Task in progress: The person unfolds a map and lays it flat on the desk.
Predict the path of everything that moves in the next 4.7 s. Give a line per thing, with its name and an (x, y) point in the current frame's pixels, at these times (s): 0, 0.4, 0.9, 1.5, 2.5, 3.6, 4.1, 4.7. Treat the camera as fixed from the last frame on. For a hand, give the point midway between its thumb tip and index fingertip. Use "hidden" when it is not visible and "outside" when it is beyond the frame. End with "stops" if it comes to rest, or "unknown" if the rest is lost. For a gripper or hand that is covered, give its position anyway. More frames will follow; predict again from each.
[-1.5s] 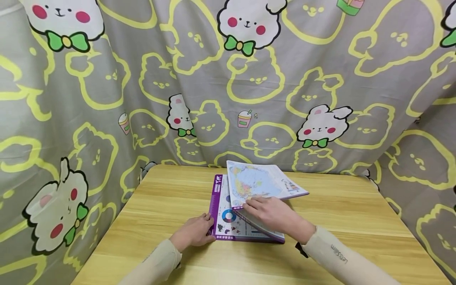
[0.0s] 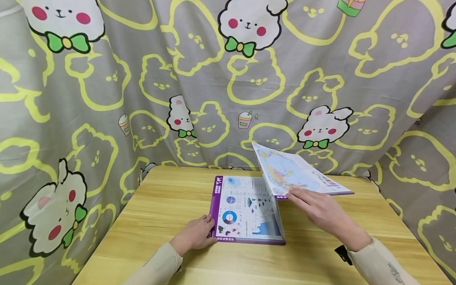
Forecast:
purple-edged folding world map: (274, 198) (278, 197) (283, 197) (291, 196) (296, 196) (293, 198) (288, 199) (284, 203)
right hand: (294, 202) (304, 201) (317, 202) (335, 201) (352, 206) (353, 214) (352, 222) (344, 231)

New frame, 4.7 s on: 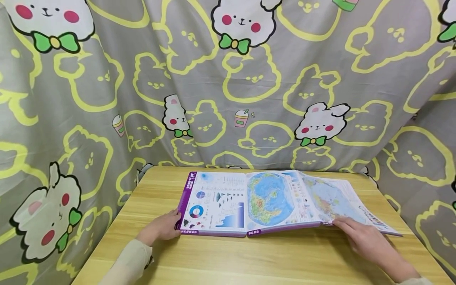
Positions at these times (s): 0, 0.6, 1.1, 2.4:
right hand: (342, 229) (339, 236) (338, 239) (335, 243)

